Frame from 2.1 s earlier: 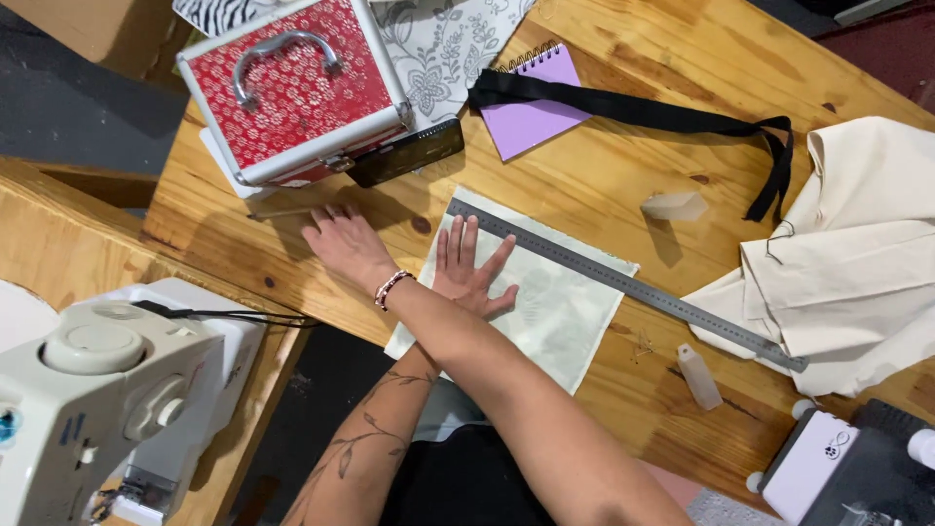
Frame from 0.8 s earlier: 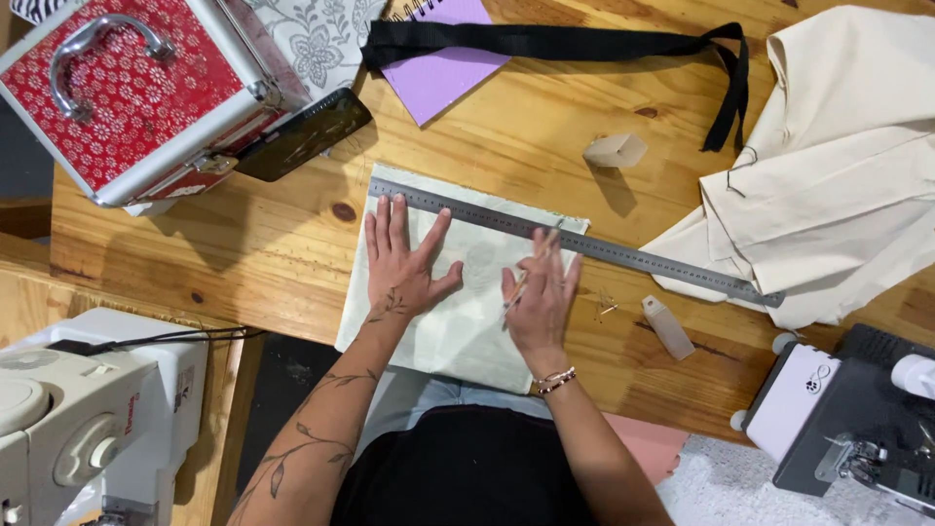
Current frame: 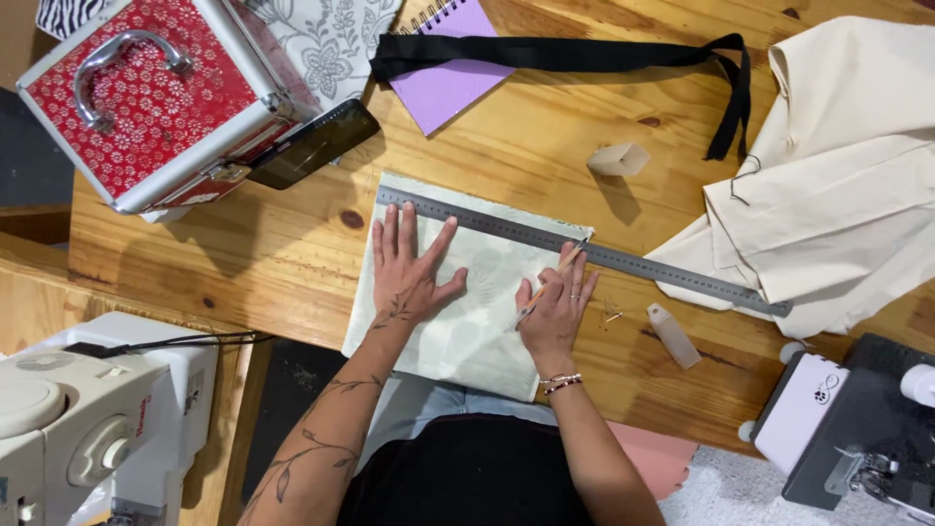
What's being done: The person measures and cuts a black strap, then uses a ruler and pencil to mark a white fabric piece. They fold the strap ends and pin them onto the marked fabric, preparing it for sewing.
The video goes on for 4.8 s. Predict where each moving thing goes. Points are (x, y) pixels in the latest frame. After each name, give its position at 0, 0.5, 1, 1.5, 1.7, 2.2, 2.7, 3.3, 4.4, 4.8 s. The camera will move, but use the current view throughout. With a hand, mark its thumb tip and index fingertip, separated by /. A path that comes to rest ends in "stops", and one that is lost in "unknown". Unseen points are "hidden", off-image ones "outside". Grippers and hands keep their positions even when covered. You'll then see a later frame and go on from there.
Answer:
orange pencil: (549, 285) (552, 274) (503, 179) (488, 205) (486, 208) (485, 205) (486, 206) (489, 205) (580, 237) (579, 237)
right hand: (526, 279)/(541, 280) (530, 271)/(539, 262) (454, 182)/(480, 171) (445, 206)/(449, 202) (445, 207)/(445, 203) (446, 200)/(445, 195) (445, 201)/(446, 197) (446, 200)/(447, 195) (534, 227)/(542, 228) (538, 227)/(544, 226)

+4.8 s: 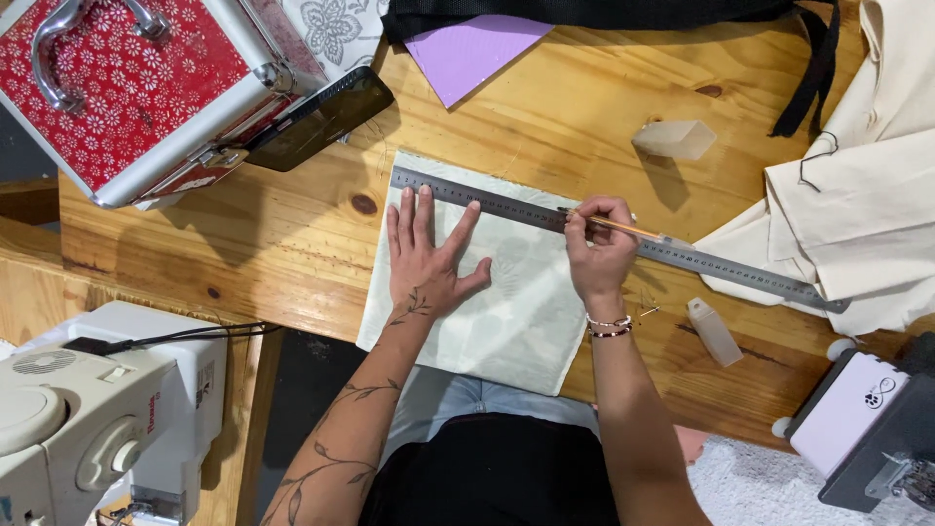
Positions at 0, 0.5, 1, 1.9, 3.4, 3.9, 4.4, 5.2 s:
orange pencil: (624, 228) (622, 229) (624, 229) (643, 239) (657, 276) stops
long metal ruler: (618, 240) (618, 240) (618, 240) (618, 240) (895, 214) (903, 225) (919, 258) (919, 258)
black strap: (672, 10) (672, 10) (672, 10) (672, 10) (672, 10) (672, 10) (672, 10) (589, 382)
left hand: (489, 261)/(480, 204) (488, 261)/(479, 203) (491, 261)/(480, 204) (491, 262)/(480, 204) (483, 268)/(468, 229) (480, 268)/(465, 227) (481, 267)/(466, 225) (615, 425)/(533, 353)
right hand: (575, 215)/(583, 214) (578, 212)/(583, 215) (575, 212)/(582, 214) (594, 209)/(601, 214) (848, 254)/(893, 228) (827, 233)/(873, 223) (722, 138)/(769, 96) outside

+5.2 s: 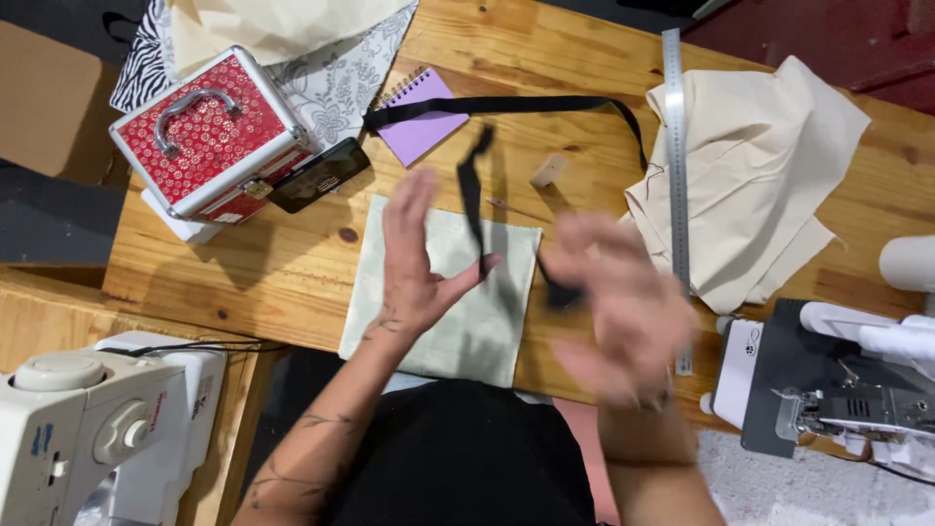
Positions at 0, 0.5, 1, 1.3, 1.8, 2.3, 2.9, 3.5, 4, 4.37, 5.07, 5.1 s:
black strap: (484, 248) (571, 296) (487, 247) (476, 226) (473, 225) (480, 260) (481, 271) (543, 239) (525, 215) (470, 216) (475, 196) (475, 196)
left hand: (494, 254)/(432, 181) (414, 301)/(421, 285) (415, 247)/(389, 228) (413, 242)/(406, 241) (385, 210)/(395, 221) (429, 219)/(419, 193) (465, 300)/(486, 271) (443, 225)/(445, 222) (449, 250)/(445, 239) (448, 276)/(448, 272) (468, 237)/(453, 243) (469, 234)/(454, 240)
right hand: (555, 341)/(625, 342) (770, 310)/(758, 274) (602, 228)/(610, 225) (561, 230)/(568, 234) (556, 225)/(560, 223) (557, 240)/(569, 223) (486, 265)/(492, 257) (548, 234)/(553, 241) (525, 209)/(529, 206) (479, 182)/(484, 169) (479, 175)/(482, 164) (479, 174)/(482, 163)

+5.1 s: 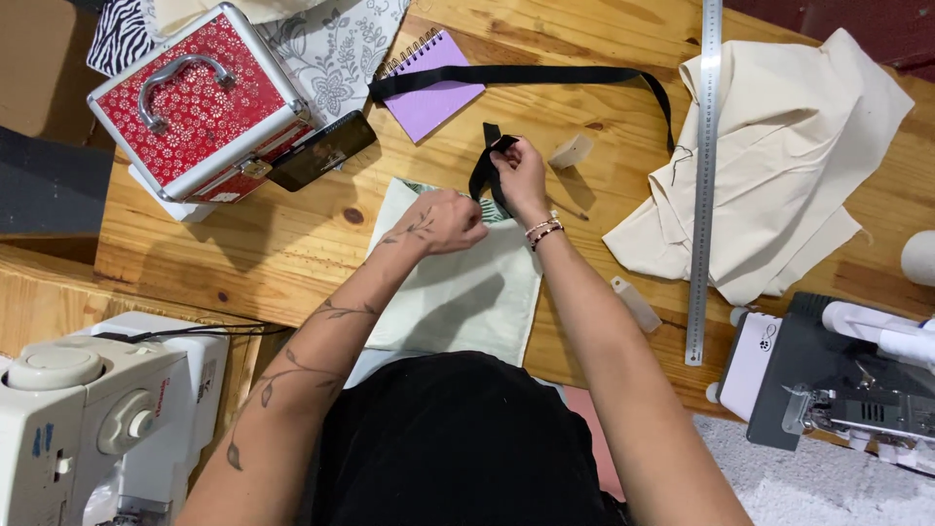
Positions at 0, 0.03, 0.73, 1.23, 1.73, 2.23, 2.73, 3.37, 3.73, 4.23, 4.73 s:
black strap: (485, 175) (485, 175) (474, 194) (469, 200) (479, 208) (492, 218) (501, 204) (523, 204) (526, 203) (532, 197) (517, 193)
left hand: (480, 227)/(464, 232) (482, 224)/(465, 229) (501, 259)/(468, 251) (488, 276)/(480, 252) (476, 227)/(463, 224) (433, 199)/(429, 198) (493, 236)/(488, 229) (488, 205)/(479, 211) (498, 238)/(486, 228) (518, 234)/(511, 213) (511, 230)/(504, 217)
right hand: (492, 155)/(495, 142) (492, 154)/(496, 142) (473, 185)/(477, 169) (474, 230)/(469, 215) (478, 234)/(479, 224) (493, 242)/(491, 240) (503, 225)/(502, 230) (522, 229)/(524, 215) stops

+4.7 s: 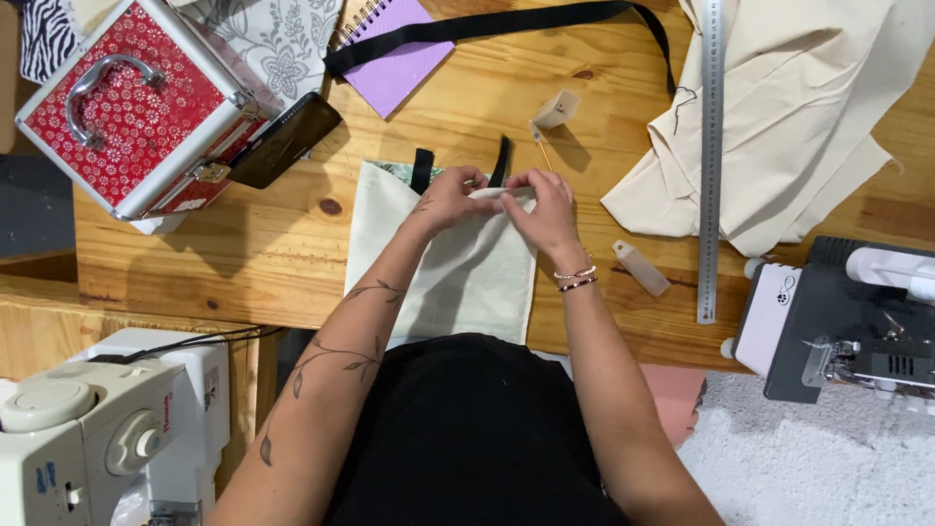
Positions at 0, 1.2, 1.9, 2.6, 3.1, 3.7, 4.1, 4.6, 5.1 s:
black strap: (500, 165) (500, 181) (494, 190) (509, 191) (508, 195) (507, 196) (504, 195) (498, 191) (498, 188)
left hand: (497, 206)/(489, 191) (491, 207)/(487, 184) (491, 213)/(479, 226) (497, 209)/(499, 197) (505, 224)/(504, 197) (510, 214)/(506, 191) (505, 215)/(499, 188) (498, 209)/(494, 191) (494, 208)/(492, 187)
right hand: (503, 199)/(512, 190) (490, 215)/(500, 197) (496, 207)/(499, 173) (500, 212)/(507, 185) (499, 214)/(518, 189) (499, 214)/(521, 194) (505, 207)/(525, 185) (513, 202)/(527, 178) (623, 263)/(630, 252)

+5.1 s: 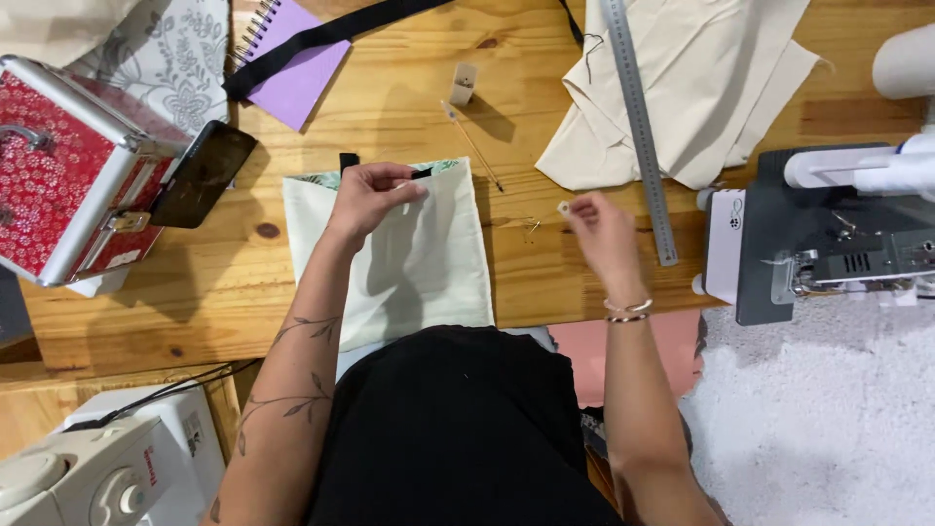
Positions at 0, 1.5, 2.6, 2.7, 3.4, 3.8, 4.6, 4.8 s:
black strap: (421, 174) (423, 175) (422, 181) (422, 182) (422, 180) (428, 167) (343, 170) (335, 172)
small sewing pin: (532, 226) (443, 182) (433, 183) (433, 184) hidden hidden hidden hidden
left hand: (421, 194)/(415, 174) (426, 191)/(419, 179) (421, 203)/(415, 179) (421, 204)/(416, 177) (424, 199)/(413, 166) (320, 167)/(325, 159) (333, 194)/(324, 184) (331, 195)/(322, 184)
right hand: (565, 221)/(569, 209) (446, 186)/(441, 183) (432, 184)/(432, 184) (432, 184)/(431, 184) (427, 187)/(429, 145) (423, 181)/(419, 160) (346, 168)/(345, 155) (331, 169)/(334, 162)

